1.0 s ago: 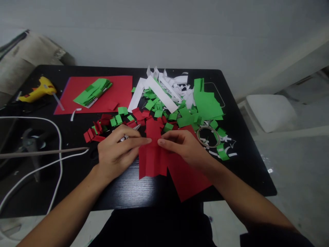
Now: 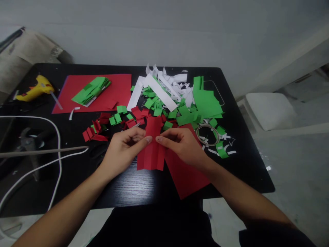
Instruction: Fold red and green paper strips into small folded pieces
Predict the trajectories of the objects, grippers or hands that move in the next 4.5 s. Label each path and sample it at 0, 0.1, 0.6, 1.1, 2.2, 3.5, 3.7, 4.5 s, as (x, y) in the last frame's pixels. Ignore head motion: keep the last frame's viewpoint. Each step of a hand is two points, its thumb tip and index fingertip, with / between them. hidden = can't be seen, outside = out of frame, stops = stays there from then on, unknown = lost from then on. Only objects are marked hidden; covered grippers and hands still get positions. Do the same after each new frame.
creased red paper strip: (152, 143) (151, 142) (149, 141) (152, 146) (158, 144) (160, 142) (156, 142) (152, 140)

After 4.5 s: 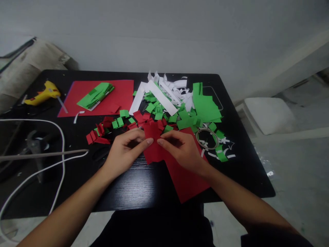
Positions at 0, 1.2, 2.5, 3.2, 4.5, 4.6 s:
creased red paper strip: (154, 143) (157, 136) (153, 143) stops
left hand: (154, 140)/(150, 144) (155, 140)/(153, 134) (150, 139)/(151, 139) stops
right hand: (158, 141)/(158, 141) (159, 139)/(162, 130) (166, 138)/(158, 138) (155, 145)/(155, 140) (158, 141)/(158, 139) (157, 141)/(157, 139)

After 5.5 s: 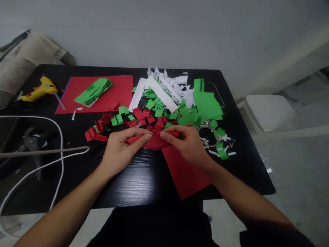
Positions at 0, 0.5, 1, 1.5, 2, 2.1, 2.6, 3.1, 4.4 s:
creased red paper strip: (155, 140) (155, 140) (156, 143) (158, 145) (157, 145) (156, 141) (156, 144) stops
left hand: (150, 136)/(151, 135) (150, 134)/(150, 133) (154, 140)/(155, 138) (157, 142)/(155, 141) (157, 141)/(154, 138) (155, 137)/(153, 136) (156, 136)/(156, 142) (157, 137)/(157, 141) (158, 141)/(157, 143)
right hand: (159, 135)/(159, 135) (162, 130)/(160, 134) (161, 132)/(161, 133) (158, 133)/(159, 139) (157, 138)/(159, 136) (157, 138)/(159, 132) (159, 138)/(159, 127) (158, 140)/(157, 126) (158, 137)/(161, 135)

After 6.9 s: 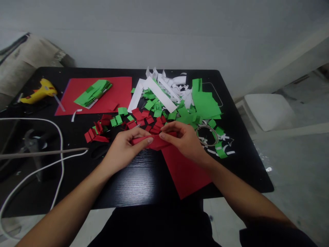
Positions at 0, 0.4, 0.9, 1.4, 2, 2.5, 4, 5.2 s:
left hand: (154, 138)/(152, 138) (155, 140)/(154, 140) (154, 141)/(154, 142) (154, 141)/(154, 144) (154, 141)/(149, 128) (151, 136)/(142, 123) (155, 138)/(150, 130) (153, 139)/(147, 127)
right hand: (158, 136)/(161, 131) (156, 138)/(157, 138) (156, 139)/(156, 140) (156, 140)/(156, 141) (155, 142)/(156, 143) (154, 141)/(158, 143) (154, 142)/(158, 144) (158, 144)/(160, 129)

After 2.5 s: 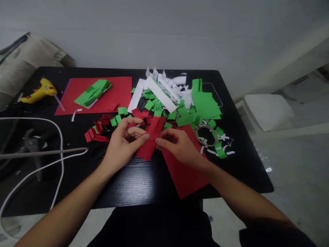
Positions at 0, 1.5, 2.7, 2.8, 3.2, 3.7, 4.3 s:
left hand: (152, 136)/(142, 123) (155, 139)/(150, 130) (153, 139)/(147, 127) (154, 141)/(148, 127) (151, 135)/(149, 131) (144, 131)/(150, 134) (153, 136)/(152, 135)
right hand: (154, 141)/(158, 143) (154, 142)/(158, 145) (158, 144)/(160, 129) (158, 140)/(160, 135) (160, 136)/(161, 132) (165, 133)/(159, 133) (156, 140)/(162, 130)

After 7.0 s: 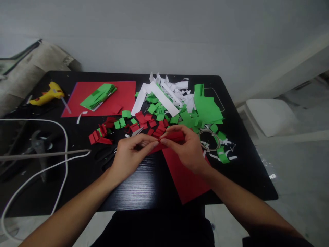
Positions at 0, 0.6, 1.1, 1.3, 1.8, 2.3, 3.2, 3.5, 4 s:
creased red paper strip: (161, 142) (164, 139) (169, 140) (173, 136) (162, 150) (156, 142) (156, 131) stops
left hand: (157, 143)/(158, 142) (154, 139)/(154, 139) (158, 153)/(154, 159) (154, 158)/(150, 164) (154, 151)/(162, 150) (152, 142)/(153, 138) (154, 142)/(150, 141) (149, 137)/(153, 139) (155, 140)/(152, 139)
right hand: (161, 140)/(167, 132) (164, 134)/(172, 126) (167, 130)/(175, 121) (171, 127)/(177, 120) (160, 138)/(162, 131) (160, 144)/(161, 138) (158, 142)/(163, 141) stops

